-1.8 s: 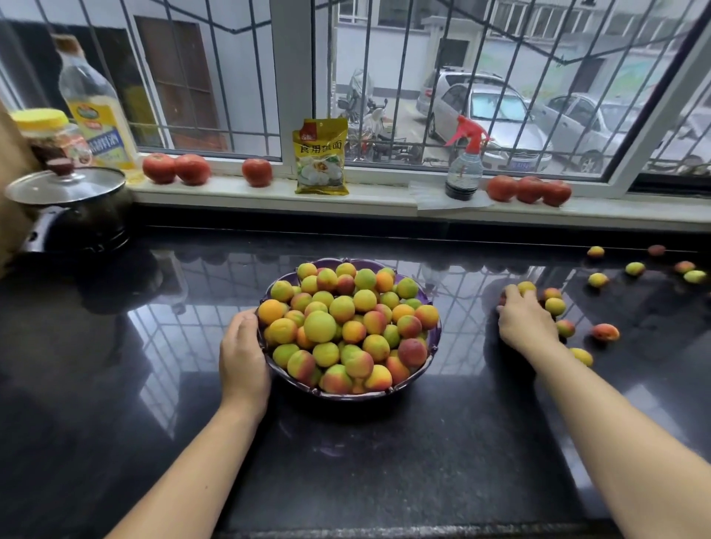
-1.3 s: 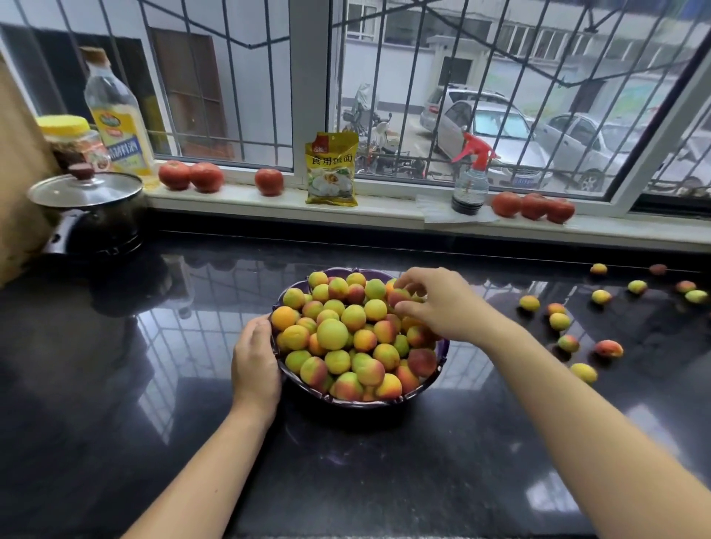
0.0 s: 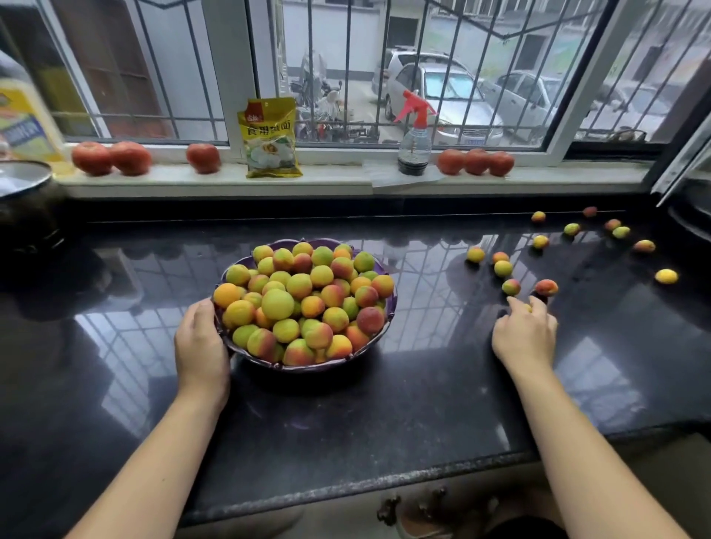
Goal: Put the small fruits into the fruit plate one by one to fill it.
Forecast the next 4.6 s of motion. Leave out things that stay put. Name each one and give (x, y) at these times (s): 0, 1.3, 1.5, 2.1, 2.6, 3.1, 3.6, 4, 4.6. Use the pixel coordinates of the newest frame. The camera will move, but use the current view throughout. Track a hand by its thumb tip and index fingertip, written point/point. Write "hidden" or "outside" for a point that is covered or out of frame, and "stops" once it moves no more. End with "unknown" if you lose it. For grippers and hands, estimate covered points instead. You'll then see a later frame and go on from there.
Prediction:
yellow-green apricot: hidden (315, 252) (294, 254) (285, 267) (452, 258) stops
red-green apricot: (511, 287) (511, 287) (511, 287) (511, 287) (511, 287) (512, 285) (572, 288) (556, 262) (480, 250)
left hand: (208, 302)/(228, 302) (205, 302)/(228, 303) (206, 301)/(228, 299) (206, 300)/(228, 299) (214, 301)/(237, 299) (309, 270)/(324, 270) (327, 276)/(346, 291) (365, 307)/(385, 322) (366, 296)/(392, 296)
right hand: (511, 318)/(512, 300) (309, 250)/(309, 239) (282, 252)/(290, 251) (274, 258)/(288, 247) (456, 309)/(451, 303) (500, 281)/(516, 286) (565, 292)/(565, 289) (550, 263)/(542, 259) (492, 266)/(485, 255)

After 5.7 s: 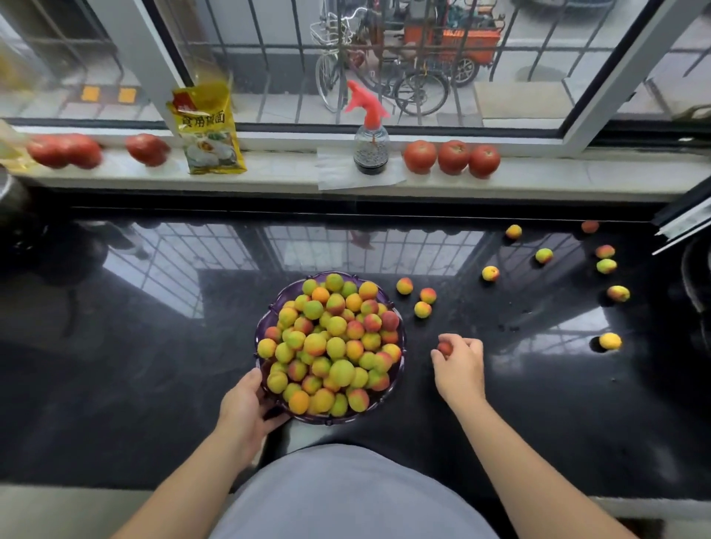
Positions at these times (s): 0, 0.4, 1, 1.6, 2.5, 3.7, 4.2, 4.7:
red-orange apricot: (446, 348) (378, 364) (362, 362) stops
yellow-green apricot: (422, 309) (422, 309) (422, 309) (422, 309) (441, 392) (353, 335) stops
orange-red apricot: (428, 296) (428, 296) (428, 296) (428, 296) (428, 296) (428, 296) (423, 291) (435, 360)
right hand: (438, 349)/(439, 340) (383, 359)/(370, 346) (359, 381)/(358, 359) (430, 336)/(431, 323) (432, 402)/(431, 379) (447, 328)/(445, 315) (413, 296)/(420, 283) (426, 357)/(430, 352)

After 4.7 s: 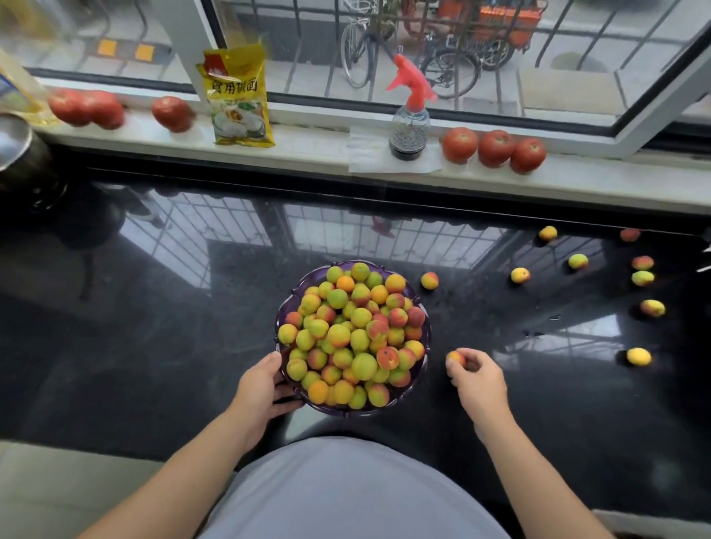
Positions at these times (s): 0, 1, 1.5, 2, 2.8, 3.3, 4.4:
purple fruit plate: (353, 338) (353, 338) (353, 338) (353, 338) (353, 338) (351, 338) (378, 333)
orange-red apricot: (455, 360) (381, 294) (396, 304) (396, 304) hidden hidden hidden
yellow blushed apricot: (430, 280) (430, 280) (430, 280) (438, 291) (386, 298) (379, 301) (363, 302)
left hand: (276, 357)/(298, 355) (278, 353)/(298, 357) (277, 357)/(297, 357) (276, 358)/(296, 356) (276, 355)/(297, 356) (277, 353)/(287, 332) (309, 387)/(312, 345)
right hand: (449, 357)/(453, 351) (368, 289)/(369, 292) (457, 305)/(456, 291) (439, 301)/(433, 287) (384, 306)/(385, 281) (383, 300)/(380, 277) (515, 288)/(514, 264)

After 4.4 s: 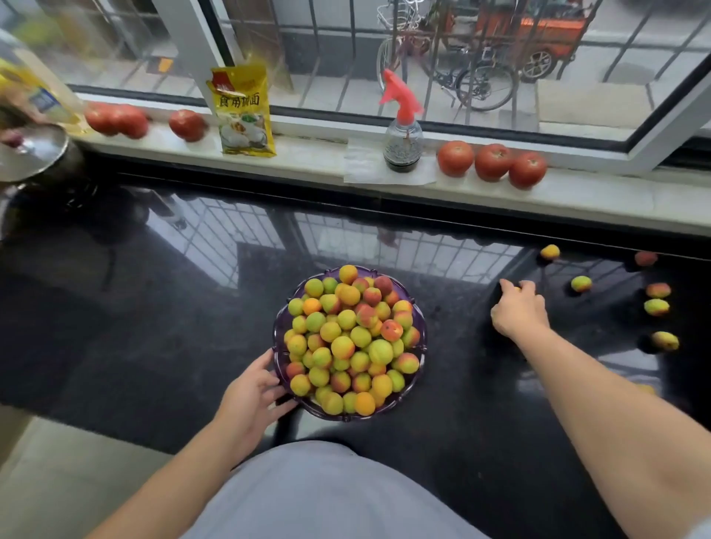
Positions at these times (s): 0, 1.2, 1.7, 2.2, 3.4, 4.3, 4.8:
purple fruit plate: (350, 342) (348, 357) (348, 357) (351, 356) (354, 356) (360, 351) (368, 342)
yellow blushed apricot: (517, 289) (380, 388) (389, 379) stops
green apricot: (581, 284) (581, 284) (581, 284) (581, 284) (372, 423) (417, 402) (417, 402)
left hand: (275, 389)/(285, 348) (285, 406)/(300, 372) (284, 406)/(299, 375) (295, 401)/(319, 375) (303, 415)/(316, 379) (317, 413)/(330, 382) (325, 403)/(333, 370)
right hand: (505, 307)/(507, 282) (367, 406)/(373, 391) (429, 384)/(431, 372) (548, 316)/(556, 291) (364, 435)/(368, 408) (507, 347)/(512, 325) (538, 270)/(537, 249)

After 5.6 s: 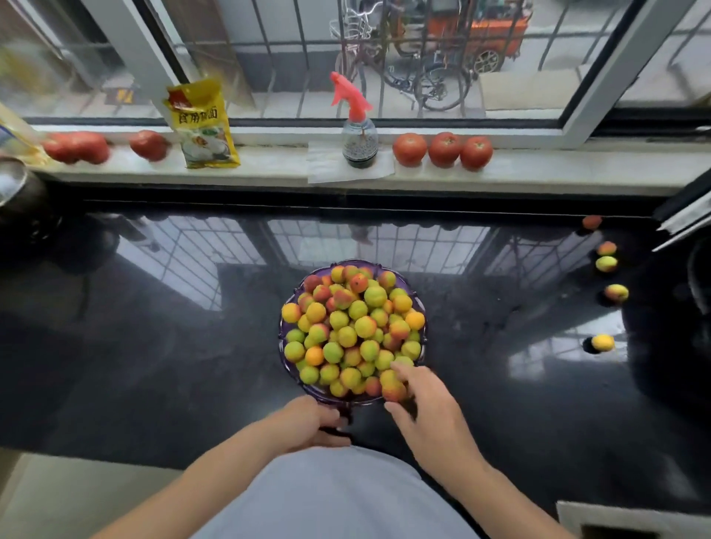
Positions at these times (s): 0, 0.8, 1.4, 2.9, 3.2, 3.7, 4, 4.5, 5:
purple fruit plate: (352, 332) (351, 335) (360, 326) (361, 335) (362, 333) (372, 321) (377, 314) stops
yellow-orange apricot: (393, 390) (406, 362) stops
yellow apricot: (602, 342) (602, 342) hidden (372, 381) (374, 374) stops
red-green apricot: (615, 292) (615, 292) (615, 292) (615, 292) (615, 292) (615, 292) (623, 290) (476, 335) (412, 336)
left hand: (342, 422)/(348, 414) (319, 409)/(326, 416) (341, 412)/(350, 413) (283, 359)/(305, 362) (319, 379)/(329, 370) (345, 370)/(354, 347) (350, 358)/(356, 340) (347, 360)/(351, 344) (339, 366)/(340, 351)
right hand: (387, 405)/(386, 371) (399, 390)/(406, 364) (580, 347)/(588, 324) (363, 410)/(371, 382) (454, 404)/(459, 379) (563, 324)/(572, 301) (599, 308)/(614, 283) (467, 341)/(472, 324) (408, 348)/(413, 337)

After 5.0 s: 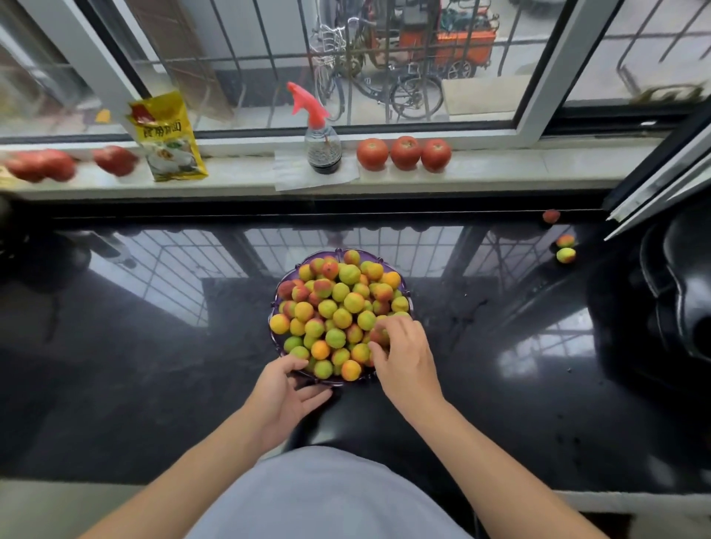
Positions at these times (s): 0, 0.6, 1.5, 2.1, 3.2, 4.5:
purple fruit plate: (341, 317) (341, 314) (343, 312) (340, 314) (353, 299) (355, 298)
green blushed apricot: (565, 255) (565, 255) (503, 278) (390, 307) (396, 303) (396, 303)
red-yellow apricot: (565, 240) (565, 240) (565, 240) (565, 240) hidden (468, 289)
left hand: (305, 367)/(308, 353) (307, 350)/(319, 335) (309, 344)/(316, 330) (303, 353)/(303, 335) (322, 323)/(302, 302) (323, 326)/(298, 301)
right hand: (373, 346)/(376, 334) (481, 315)/(477, 301) (504, 288)/(499, 276) (390, 318)/(387, 294) (531, 261)/(537, 238) (458, 290)/(462, 277)

